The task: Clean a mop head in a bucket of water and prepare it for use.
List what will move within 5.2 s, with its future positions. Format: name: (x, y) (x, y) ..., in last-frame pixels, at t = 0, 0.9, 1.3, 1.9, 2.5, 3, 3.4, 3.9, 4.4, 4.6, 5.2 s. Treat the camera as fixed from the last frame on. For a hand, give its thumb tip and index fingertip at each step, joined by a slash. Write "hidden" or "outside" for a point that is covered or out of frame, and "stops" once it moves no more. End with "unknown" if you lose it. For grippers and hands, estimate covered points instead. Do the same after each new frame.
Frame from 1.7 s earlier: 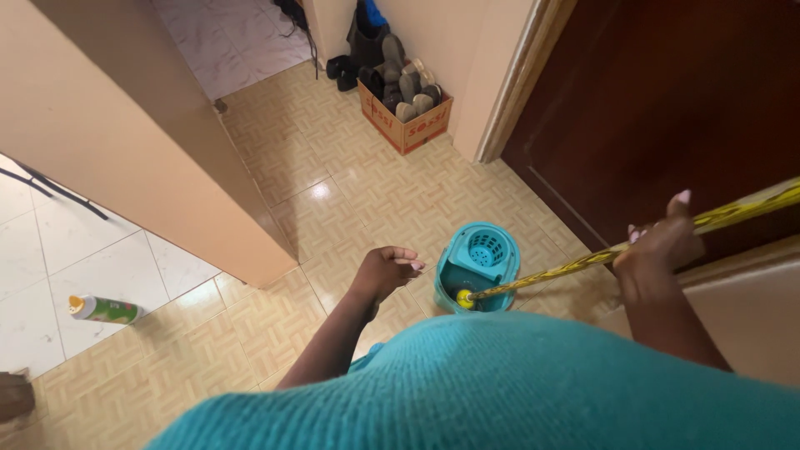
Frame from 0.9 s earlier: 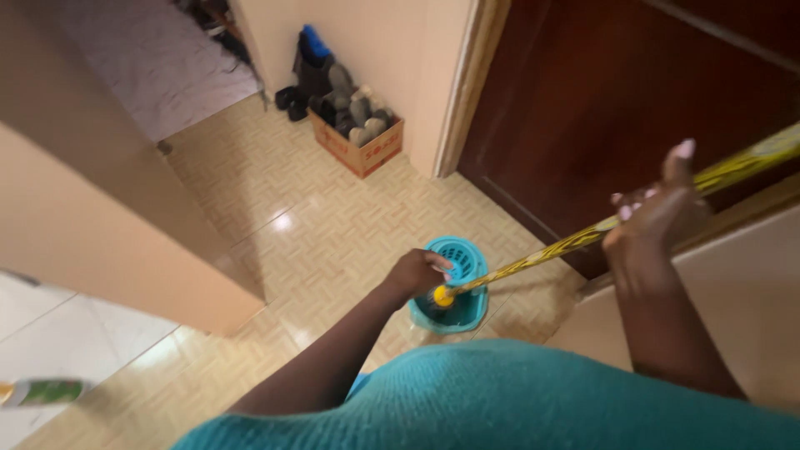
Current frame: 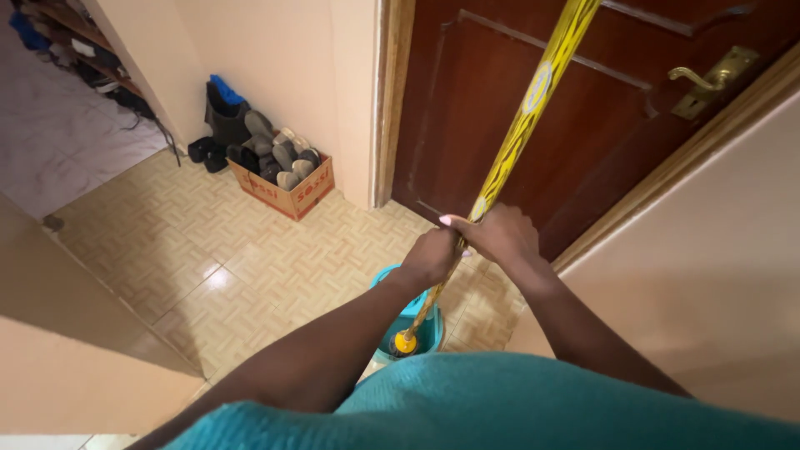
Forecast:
string mop with yellow handle: (481, 207) (473, 190) (478, 191) (484, 184) (504, 179) (492, 171) (500, 183) (495, 175) (485, 166) (491, 154) (511, 142)
left hand: (467, 249)/(462, 242) (460, 217)/(460, 221) (462, 233)/(462, 223) (465, 226)/(467, 213) (413, 252)/(411, 231) (401, 251)/(401, 230) (396, 253)/(396, 232) (404, 257)/(404, 237) (455, 230)/(457, 211) (478, 220)/(472, 196) (503, 197)/(495, 177)
right hand: (446, 215)/(480, 236) (441, 194)/(469, 216) (464, 180)/(481, 204) (471, 185)/(482, 207) (505, 158)/(505, 188) (498, 144)/(497, 177) (465, 211)/(469, 213) (459, 203)/(473, 222) (460, 181)/(468, 195) (471, 179)/(474, 187) (478, 156)/(495, 162)

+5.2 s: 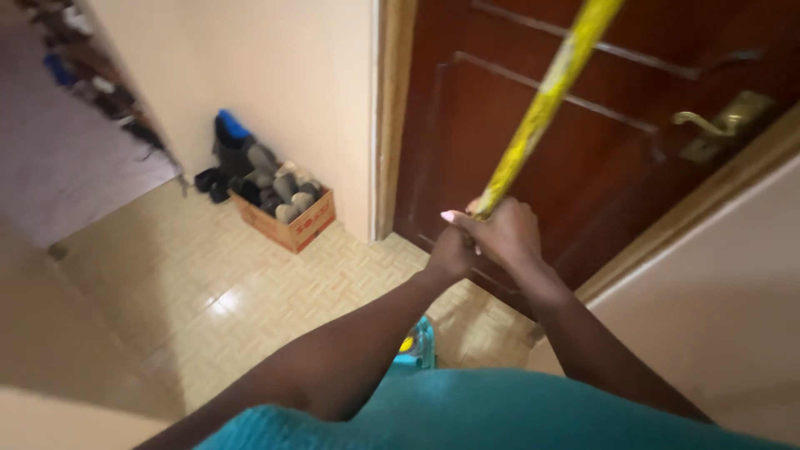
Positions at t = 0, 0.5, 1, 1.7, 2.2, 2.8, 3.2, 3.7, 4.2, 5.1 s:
string mop with yellow handle: (490, 198) (475, 194) (460, 196) (492, 208) (479, 197) (497, 200) (501, 197) (490, 188) (496, 185) (483, 190)
left hand: (486, 252)/(478, 230) (473, 239)/(471, 218) (443, 239)/(446, 228) (469, 242)/(470, 227) (447, 243)/(459, 229) (483, 250)/(473, 226) (474, 249)/(477, 238) (469, 239)/(476, 225) (471, 233)/(471, 222) (465, 225)/(466, 226)
right hand: (449, 217)/(470, 221) (452, 208)/(459, 204) (438, 208)/(439, 187) (462, 200)/(493, 209) (454, 204)/(461, 190) (461, 206)/(492, 209) (475, 199)/(469, 200) (446, 199)/(456, 208) (458, 165)/(463, 195) (451, 171)/(457, 187)

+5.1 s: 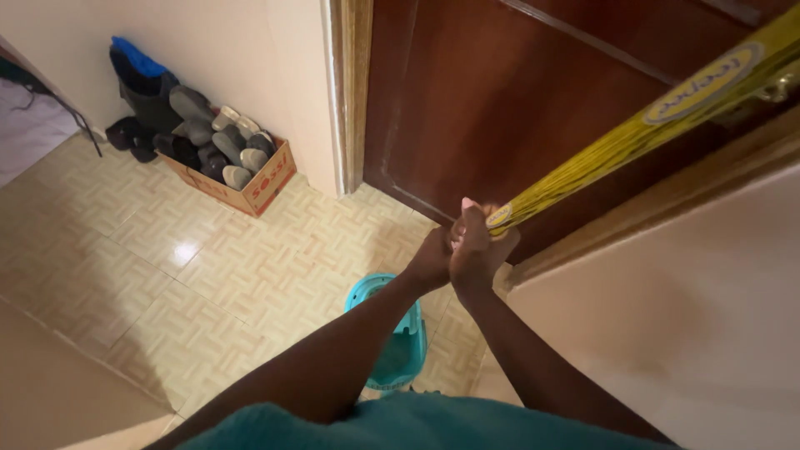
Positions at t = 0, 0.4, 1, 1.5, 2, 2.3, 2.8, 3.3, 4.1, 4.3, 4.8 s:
string mop with yellow handle: (506, 216) (489, 236) (449, 262) (507, 283) (528, 269) (491, 241) (471, 200) (474, 224) (412, 259) (456, 283) (521, 309)
left hand: (478, 253)/(477, 249) (467, 276)/(470, 260) (438, 295)/(446, 282) (489, 310)/(490, 285) (498, 307)/(497, 288) (469, 272)/(470, 259) (455, 248)/(460, 240) (463, 268)/(467, 239) (428, 307)/(426, 275) (465, 326)/(451, 294) (484, 336)/(483, 320)
right hand: (468, 202)/(477, 224) (445, 234)/(458, 251) (413, 318)/(403, 290) (466, 309)/(503, 262) (475, 279)/(484, 322) (442, 246)/(452, 281) (427, 203)/(434, 227) (426, 234)/(434, 249) (385, 321)/(374, 296) (429, 297)/(437, 276) (466, 327)/(487, 375)

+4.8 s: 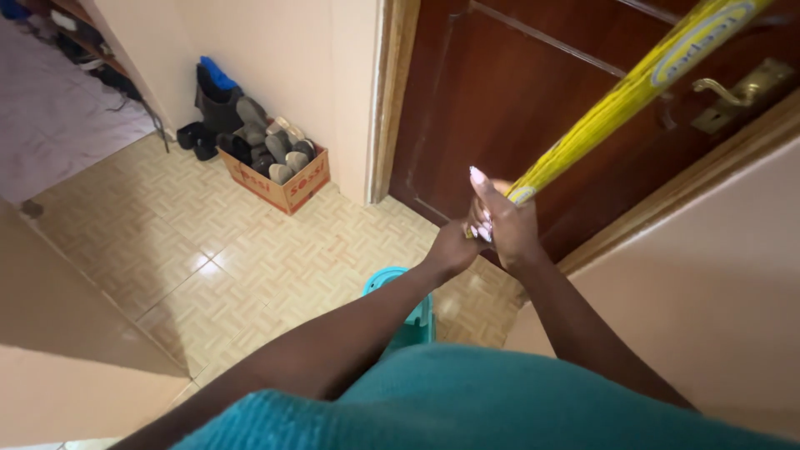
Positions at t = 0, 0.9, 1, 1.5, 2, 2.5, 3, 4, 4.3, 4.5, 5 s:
string mop with yellow handle: (520, 194) (537, 217) (536, 223) (536, 219) (545, 198) (579, 185) (600, 163) (548, 128) (522, 133) (486, 163) (514, 226)
left hand: (491, 241)/(491, 234) (366, 305)/(368, 296) (371, 306)/(376, 307) (375, 319)/(382, 320) (516, 272)/(518, 231) (524, 245)/(528, 239) (545, 217)/(543, 220) (500, 200)/(499, 201) (488, 204)/(488, 203) (470, 220)/(465, 212) (351, 324)/(350, 334)
right hand: (477, 174)/(490, 214) (559, 166)/(553, 196) (541, 179)/(546, 216) (578, 158)/(580, 178) (545, 161)/(531, 187) (593, 117)/(594, 154) (611, 108)/(601, 136) (528, 87)/(531, 108) (501, 98)/(505, 119) (446, 170)/(451, 186) (554, 175)/(541, 186)

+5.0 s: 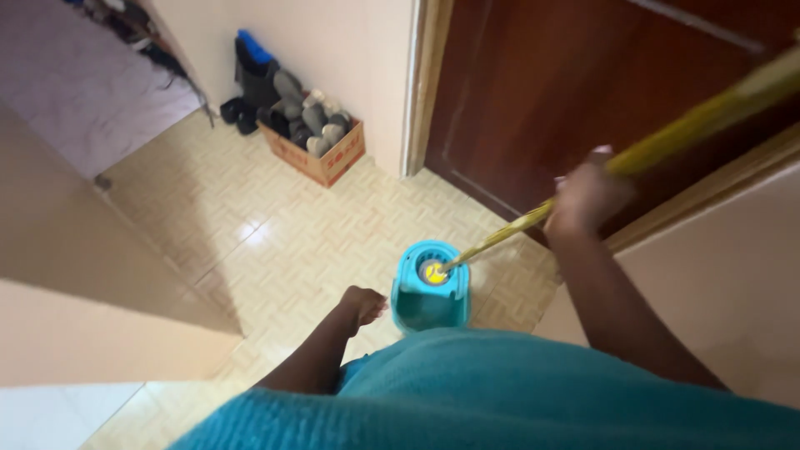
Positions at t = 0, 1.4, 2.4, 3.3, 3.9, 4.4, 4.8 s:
string mop with yellow handle: (556, 202) (584, 211) (585, 129) (583, 107) (538, 156) (556, 174) (552, 165)
left hand: (385, 296)/(384, 305) (413, 304)/(417, 306) (567, 189)/(562, 171) (541, 167)/(541, 174) (370, 246)/(376, 245) (351, 254)/(352, 252) (358, 267)/(358, 265)
right hand: (606, 146)/(590, 158) (610, 148)/(618, 161) (594, 60)/(589, 97) (557, 79)/(560, 98) (482, 182)/(482, 191) (525, 173)/(524, 181) (568, 117)/(570, 130)

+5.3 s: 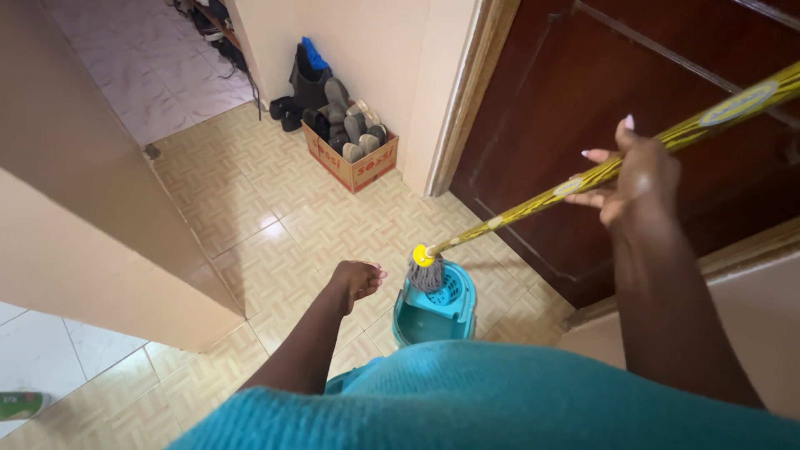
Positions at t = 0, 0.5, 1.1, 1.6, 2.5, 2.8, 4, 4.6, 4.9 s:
string mop with yellow handle: (585, 183) (537, 170) (469, 207) (466, 223) (336, 90) (310, 59) outside outside outside
left hand: (378, 270)/(379, 269) (366, 268)/(369, 267) (358, 281)/(360, 279) (417, 213)/(435, 232) (306, 115)/(312, 118) (283, 91)/(285, 96) outside outside outside
right hand: (629, 126)/(622, 129) (582, 117)/(571, 129) (500, 179)/(494, 180) (489, 196)/(483, 198) (316, 32)/(309, 59) outside/(286, 16) outside outside outside

